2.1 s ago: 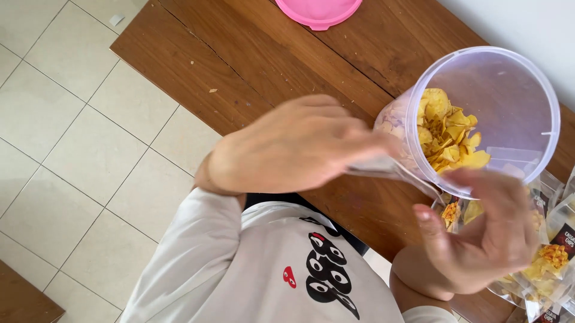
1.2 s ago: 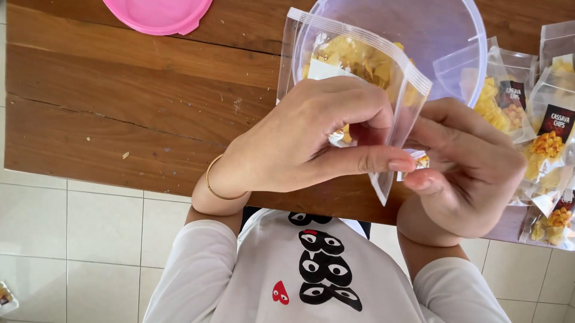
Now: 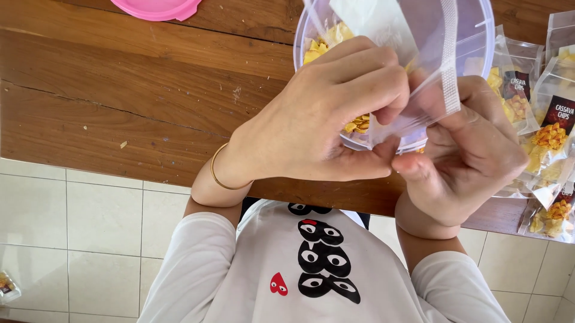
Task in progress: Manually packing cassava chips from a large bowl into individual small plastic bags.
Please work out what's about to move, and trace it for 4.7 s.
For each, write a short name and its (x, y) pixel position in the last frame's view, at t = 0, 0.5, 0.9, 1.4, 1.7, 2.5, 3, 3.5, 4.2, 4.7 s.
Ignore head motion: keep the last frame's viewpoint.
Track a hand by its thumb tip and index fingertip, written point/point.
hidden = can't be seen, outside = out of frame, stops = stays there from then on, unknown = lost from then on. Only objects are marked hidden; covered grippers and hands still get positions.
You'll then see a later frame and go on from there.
clear zip bag with label: (391, 63) (381, 46) (380, 36) (366, 57) (360, 63) (319, 49) (297, 42) (289, 49) (299, 56) (300, 52)
handful of yellow cassava chips: hidden hidden hidden hidden hidden hidden hidden (376, 103) (414, 70) (463, 43)
left hand: (400, 132)/(371, 120) (387, 126)/(375, 128) (404, 96)/(390, 128) (467, 88)/(494, 83) (428, 46)/(470, 29) unknown
right hand: (404, 160)/(403, 113) (404, 162)/(415, 109) (438, 70)/(430, 96) (454, 76)/(435, 105) (417, 94)/(464, 102) (467, 73)/(476, 68) (410, 95)/(372, 89) (388, 132)/(386, 116) (408, 83)/(404, 67) (487, 39)/outside

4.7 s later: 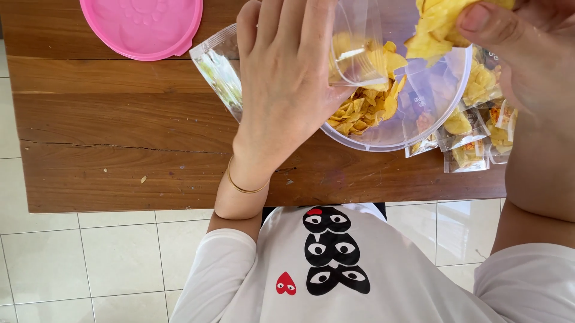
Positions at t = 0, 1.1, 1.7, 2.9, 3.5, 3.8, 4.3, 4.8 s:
clear zip bag with label: (301, 58) (322, 54) (316, 53) (339, 59) (346, 52) (349, 54) (370, 69) (365, 70)
handful of yellow cassava chips: (445, 22) (344, 51) (343, 51) hidden hidden hidden hidden hidden
large round yellow cassava chip: hidden hidden (395, 67) (408, 45) (408, 29) (396, 41) (400, 65) (399, 66)
left hand: (362, 73)/outside (383, 59)/(317, 12) (376, 56)/(318, 1) (396, 50)/outside (397, 73)/(342, 1) (397, 76)/(349, 5) (434, 83)/(403, 2) (442, 102)/(400, 5)
right hand: (466, 15)/outside (398, 36)/(392, 36) (401, 57)/(413, 55) (409, 30)/(465, 11) (499, 22)/(491, 8) (511, 22)/(503, 11) (435, 66)/(414, 99) (426, 78)/(437, 59)

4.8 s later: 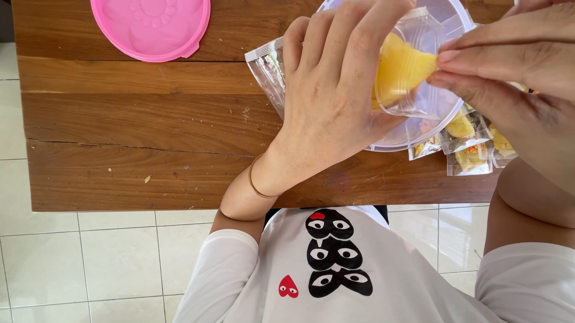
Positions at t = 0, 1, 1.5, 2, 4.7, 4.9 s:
clear zip bag with label: (368, 70) (394, 73) (388, 91) (397, 109) (493, 86) (493, 86)
handful of yellow cassava chips: hidden (366, 119) (365, 144) (386, 139) hidden hidden
large round yellow cassava chip: (402, 67) (371, 105) (374, 115) (391, 132) (492, 88) (492, 88)
left hand: (444, 102)/(403, 7) (447, 154)/outside (395, 41)/(393, 43) (410, 69)/(408, 66) unknown
right hand: (428, 79)/(439, 60) (459, 71)/(441, 64) (450, 43)/(421, 63) (470, 58)/(443, 78) (469, 201)/(447, 187) (308, 198)/(308, 203)

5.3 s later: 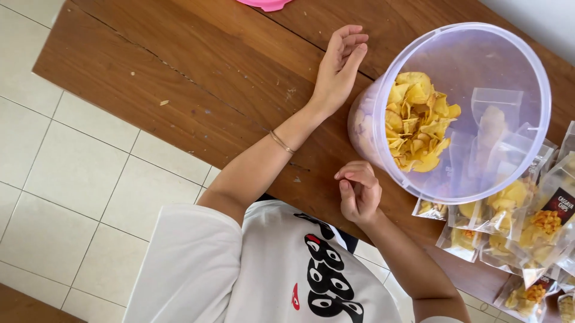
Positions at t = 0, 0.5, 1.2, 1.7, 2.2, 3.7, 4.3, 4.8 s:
left hand: (363, 48)/(362, 32) (368, 58)/(369, 36) (362, 55)/(359, 57) (367, 46)/(366, 71) (368, 63)/(366, 59) (346, 62)/(346, 48) unknown
right hand: (347, 181)/(347, 178) (356, 175)/(353, 173) (344, 173)/(344, 169) (344, 173)/(343, 168) (341, 174)/(340, 168) (331, 177)/(332, 171) (329, 176)/(330, 171) (327, 176)/(328, 171)

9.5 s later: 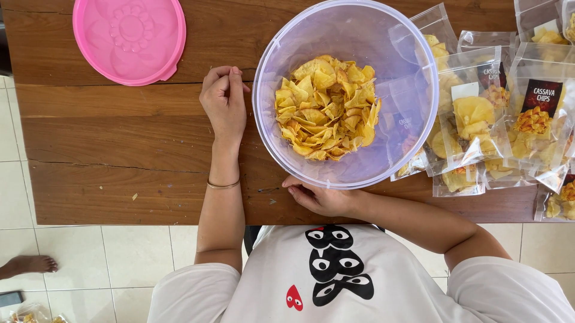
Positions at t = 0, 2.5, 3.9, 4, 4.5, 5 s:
stack of empty plastic bags: hidden (75, 226) (102, 160) (100, 159) (120, 185) (120, 185)
empty clear zip bag: hidden hidden (93, 157) (91, 155) (46, 163) (226, 205)
left hand: (234, 68)/(247, 93) (53, 184)/(30, 180) (93, 170)/(74, 165) (91, 173)/(70, 168) (66, 230)/(30, 220) (159, 269)/(154, 183)
right hand: (289, 188)/(285, 186) (172, 196)/(167, 198) (127, 174)/(116, 141) (126, 175)/(115, 138) (116, 174)/(103, 154) (282, 213)/(279, 206)

